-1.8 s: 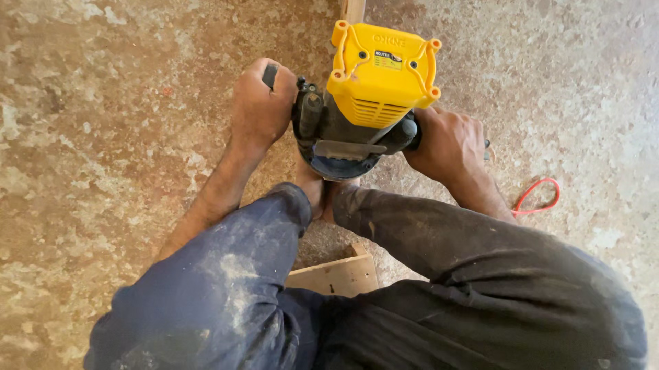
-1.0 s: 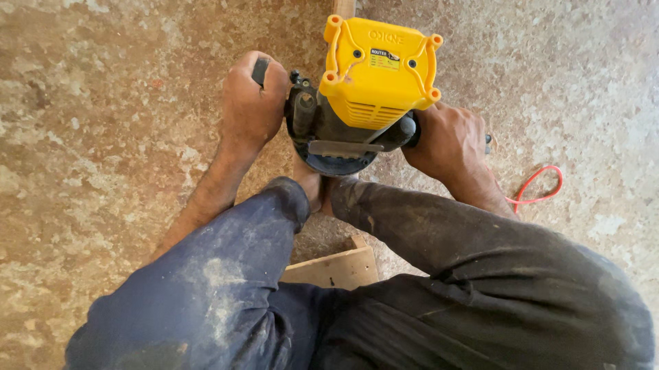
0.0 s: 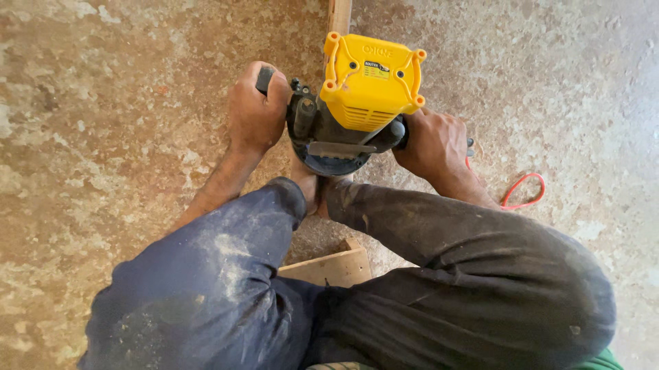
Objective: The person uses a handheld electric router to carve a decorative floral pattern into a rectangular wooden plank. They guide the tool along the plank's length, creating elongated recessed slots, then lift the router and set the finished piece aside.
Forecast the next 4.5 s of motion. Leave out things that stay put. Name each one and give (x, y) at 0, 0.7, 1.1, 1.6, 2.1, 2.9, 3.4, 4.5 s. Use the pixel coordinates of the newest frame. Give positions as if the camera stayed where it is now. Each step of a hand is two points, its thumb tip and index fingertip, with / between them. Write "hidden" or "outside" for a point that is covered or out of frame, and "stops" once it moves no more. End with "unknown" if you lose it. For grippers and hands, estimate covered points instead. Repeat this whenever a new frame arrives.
yellow and black electric router: (354, 104) (361, 114) (353, 102) (360, 107) (368, 98) outside (368, 23) (367, 32)
left hand: (278, 71)/(277, 77) (281, 76)/(280, 80) (260, 54)/(261, 59) (262, 48)/(264, 54) (252, 18)/(256, 23) outside outside outside
right hand: (396, 132)/(403, 122) (405, 135)/(415, 124) (407, 128)/(417, 116) (413, 126)/(426, 113) (432, 121)/(446, 106) (436, 64)/(450, 39) (438, 88)/(451, 65) (444, 97)/(452, 80)

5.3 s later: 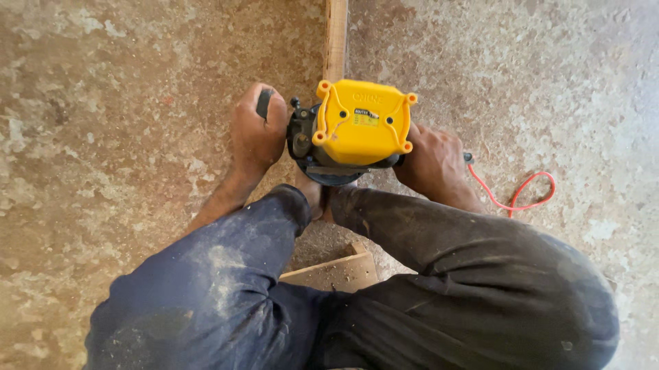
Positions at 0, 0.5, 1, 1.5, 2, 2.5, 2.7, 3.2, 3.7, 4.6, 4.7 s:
yellow and black electric router: (351, 133) (352, 137) (354, 115) (355, 103) (354, 102) (355, 96) (351, 123) (353, 110) (355, 96) (347, 131) (348, 123)
left hand: (276, 95)/(277, 99) (280, 93)/(282, 95) (281, 81)/(283, 84) (282, 69)/(284, 77) (281, 70)/(282, 76) (282, 63)/(284, 71) (283, 84)/(283, 89) (281, 75)/(283, 81) (281, 62)/(282, 68) (275, 95)/(276, 99) (275, 87)/(275, 91)
right hand: (395, 148)/(402, 135) (397, 148)/(404, 136) (400, 142)/(405, 133) (399, 136)/(407, 122) (401, 136)/(407, 122) (398, 134)/(407, 120) (395, 142)/(403, 129) (400, 132)/(406, 124) (399, 126)/(406, 114) (398, 139)/(400, 122) (397, 134)/(403, 118)

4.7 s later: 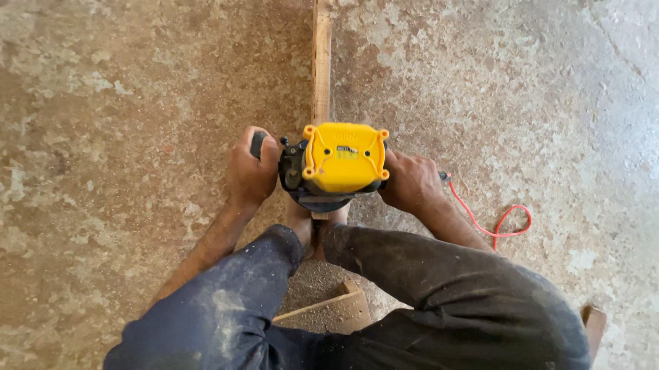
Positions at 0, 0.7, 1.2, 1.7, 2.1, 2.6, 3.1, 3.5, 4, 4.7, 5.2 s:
yellow and black electric router: (336, 165) (335, 148) (335, 166) (339, 132) (333, 165) (335, 133) (334, 141) (336, 145) (335, 160) (335, 178) (333, 148)
left hand: (269, 136)/(268, 139) (268, 122)/(269, 126) (268, 138)/(268, 141) (270, 108)/(271, 115) (266, 138)/(267, 141) (267, 110)/(269, 117) (267, 117)/(268, 122) (270, 121)/(270, 124) (269, 134)/(269, 137) (271, 154)/(269, 154) (265, 125)/(266, 130)
right hand: (381, 174)/(385, 161) (379, 161)/(386, 157) (378, 173)/(385, 162) (378, 159)/(385, 149) (381, 171)/(384, 161) (378, 154)/(385, 144) (378, 157)/(386, 149) (380, 157)/(388, 153) (380, 164)/(384, 154) (382, 182)/(386, 174) (379, 162)/(383, 152)

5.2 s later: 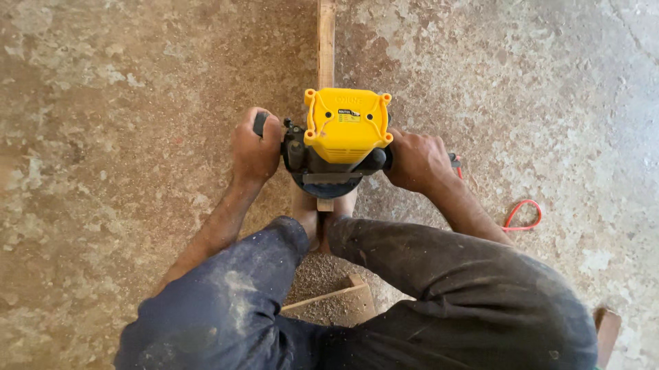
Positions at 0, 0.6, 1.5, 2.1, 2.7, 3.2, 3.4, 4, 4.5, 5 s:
yellow and black electric router: (339, 141) (340, 115) (343, 131) (344, 146) (342, 125) (342, 117) (343, 129) (345, 111) (346, 139) (346, 109)
left hand: (272, 117)/(272, 122) (270, 97)/(272, 104) (275, 108)/(275, 112) (277, 120)/(276, 121) (274, 104)/(275, 109) (272, 95)/(274, 101) (275, 106)/(276, 110) (276, 92)/(278, 100) (276, 113)/(277, 114) (277, 86)/(278, 93)
right hand: (386, 155)/(390, 145) (383, 146)/(387, 131) (389, 146)/(394, 143) (389, 155)/(390, 141) (388, 144)/(391, 138) (382, 143)/(390, 132) (387, 143)/(396, 143) (385, 143)/(391, 133) (387, 144)/(394, 141) (380, 143)/(388, 127)

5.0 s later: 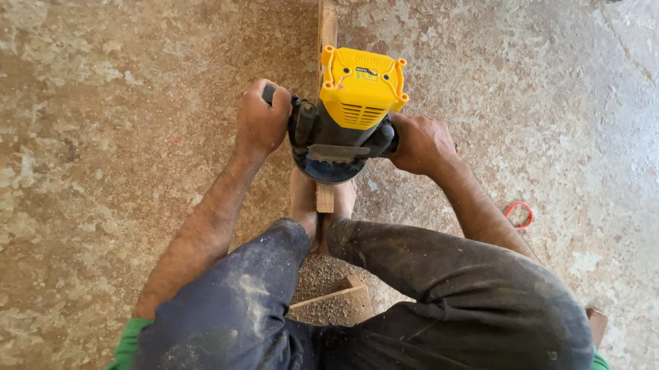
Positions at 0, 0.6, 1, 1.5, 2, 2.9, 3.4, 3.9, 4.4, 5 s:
yellow and black electric router: (347, 113) (346, 120) (348, 109) (344, 139) (343, 139) (342, 168) (340, 185) (379, 34) (372, 64) (356, 95)
left hand: (279, 89)/(279, 96) (278, 95)/(278, 102) (279, 87)/(279, 95) (276, 111)/(277, 114) (278, 108)/(278, 111) (280, 138)/(279, 139) (274, 155)/(277, 155) outside/(276, 17) (291, 47)/(289, 37) (287, 84)/(279, 72)
right hand: (381, 147)/(388, 132) (388, 142)/(394, 142) (380, 147)/(390, 130) (385, 148)/(391, 141) (386, 149)/(391, 139) (384, 174)/(391, 169) (386, 184)/(390, 181) (425, 75)/(441, 46) (415, 103)/(415, 85) (395, 130)/(401, 114)

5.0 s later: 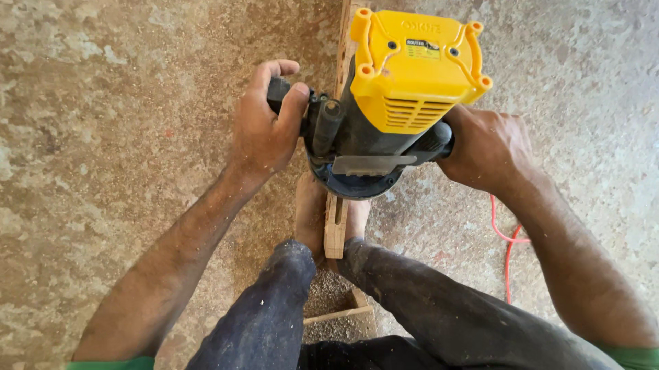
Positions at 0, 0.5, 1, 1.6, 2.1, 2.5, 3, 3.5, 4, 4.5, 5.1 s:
yellow and black electric router: (387, 102) (383, 113) (379, 117) (377, 109) (373, 112) (374, 113) (375, 120) (365, 146) (377, 113) (379, 109) (377, 114)
left hand: (300, 88)/(291, 67) (294, 92)/(289, 74) (290, 90)/(287, 75) (291, 79)/(291, 89) (285, 82)/(285, 89) (287, 81)/(288, 92) (288, 87)/(288, 93) (284, 112)/(284, 110) (288, 82)/(288, 93) stops
right hand: (430, 145)/(439, 124) (424, 155)/(436, 140) (421, 158)/(430, 150) (415, 153)/(423, 138) (416, 150)/(424, 144) (420, 147)/(427, 145) (424, 148)/(430, 150) (419, 159)/(419, 139) (424, 150)/(429, 152) (421, 152)/(426, 142) (425, 157)/(428, 150)

